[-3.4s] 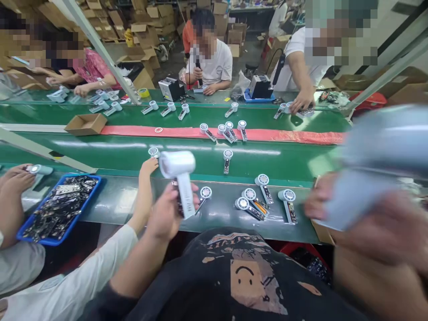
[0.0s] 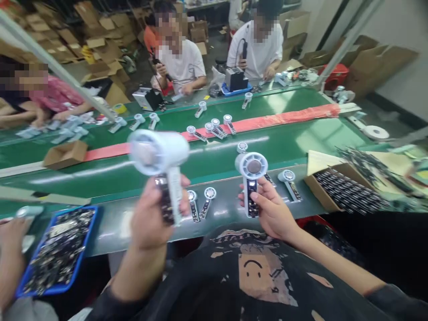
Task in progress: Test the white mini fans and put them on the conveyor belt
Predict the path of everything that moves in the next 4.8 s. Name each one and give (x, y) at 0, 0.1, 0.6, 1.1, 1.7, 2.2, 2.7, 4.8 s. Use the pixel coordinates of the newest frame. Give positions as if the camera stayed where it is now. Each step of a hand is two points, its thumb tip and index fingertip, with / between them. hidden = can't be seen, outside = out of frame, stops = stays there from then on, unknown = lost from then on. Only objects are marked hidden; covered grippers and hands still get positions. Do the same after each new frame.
white mini fan: hidden (183, 170) (192, 170) (193, 173) (188, 173) (194, 173) (202, 171) hidden
white mini fan: (251, 177) (253, 178) (254, 180) (248, 183) (245, 185) (242, 190) (241, 195) (227, 194)
right hand: (250, 192)/(250, 180) (250, 191)/(251, 180) (253, 193)/(253, 182) (247, 195)/(247, 185) (244, 200)/(245, 187) (239, 205)/(242, 193) (235, 210)/(239, 199) (226, 205)/(227, 195)

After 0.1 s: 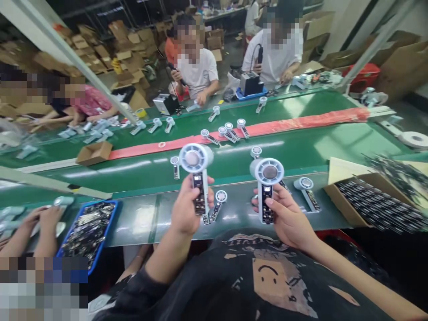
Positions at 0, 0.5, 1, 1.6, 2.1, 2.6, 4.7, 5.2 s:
white mini fan: (196, 171) (205, 172) (205, 174) (201, 174) (206, 175) (213, 174) hidden hidden
white mini fan: (267, 183) (267, 185) (260, 188) (256, 192) (249, 199) (244, 206) (239, 202) (239, 200)
left hand: (199, 188)/(199, 180) (210, 189)/(208, 177) (209, 194)/(205, 181) (203, 194)/(203, 183) (201, 199)/(201, 184) (200, 206)/(201, 185) unknown
right hand: (264, 196)/(264, 185) (267, 198)/(267, 187) (260, 200)/(260, 189) (257, 205)/(259, 192) (252, 209)/(254, 197) (248, 214)/(252, 204) (238, 208)/(239, 199) (238, 206)/(239, 200)

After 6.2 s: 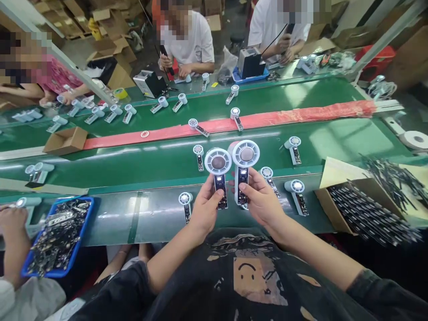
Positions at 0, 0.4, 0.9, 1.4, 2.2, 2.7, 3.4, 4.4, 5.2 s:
white mini fan: (219, 172) (218, 171) (211, 177) (215, 182) (254, 117) stops
white mini fan: (244, 166) (243, 157) (233, 162) (233, 168) (264, 119) stops
white mini fan: (199, 155) (199, 155) (199, 155) (199, 155) (205, 159) (215, 168) (212, 173) (217, 177) (217, 180)
white mini fan: (294, 148) (294, 148) (294, 148) (294, 148) (294, 148) (289, 135) (234, 158) (242, 168) (244, 169)
left hand: (223, 189)/(219, 173) (231, 178)/(223, 168) (226, 181)/(217, 172) (235, 184)/(218, 179) (216, 164)/(210, 164) (221, 168)/(220, 170) (226, 178)/(220, 173) (233, 188)/(225, 180) (236, 191)/(225, 181)
right hand: (238, 185)/(240, 168) (241, 174)/(239, 162) (234, 179)/(229, 167) (232, 197)/(228, 171) (264, 134)/(275, 124) (280, 146)/(285, 147) (237, 170)/(232, 162) (245, 183)/(240, 170) (247, 185)/(241, 172)

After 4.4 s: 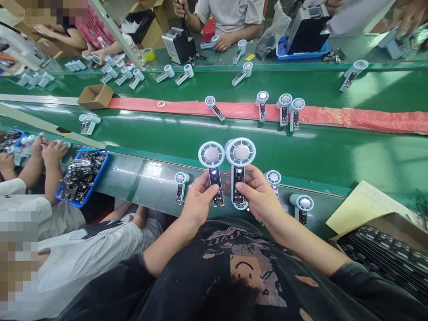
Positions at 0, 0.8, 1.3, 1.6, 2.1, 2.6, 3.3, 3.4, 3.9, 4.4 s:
white mini fan: (213, 167) (213, 173) (196, 186) (171, 197) (140, 205) (128, 215) (129, 205) (137, 202) (153, 194) (162, 192)
white mini fan: (239, 165) (240, 167) (228, 178) (206, 190) (199, 186) (201, 187) (198, 186) (200, 185) (208, 184) (214, 184)
left hand: (222, 184)/(218, 172) (222, 189)/(218, 173) (214, 198)/(214, 182) (206, 216)/(203, 188) (177, 212)/(180, 190) (166, 223)/(182, 188) (168, 212)/(184, 186) (172, 212)/(188, 184) (183, 206)/(195, 187) (189, 205)/(198, 188)
right hand: (235, 183)/(238, 167) (235, 187)/(238, 169) (224, 199)/(228, 178) (200, 226)/(203, 188) (181, 211)/(190, 187) (184, 211)/(199, 186) (182, 211)/(198, 185) (186, 211)/(199, 185) (192, 208)/(205, 185) (199, 206)/(212, 183)

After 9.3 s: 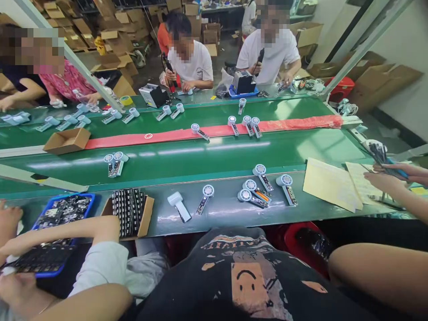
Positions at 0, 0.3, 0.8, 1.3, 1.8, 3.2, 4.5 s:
white mini fan: hidden hidden (188, 184) (193, 192) (193, 189) (217, 165) (219, 158)
white mini fan: hidden hidden (223, 185) (217, 182) (216, 181) (236, 156) (233, 148)

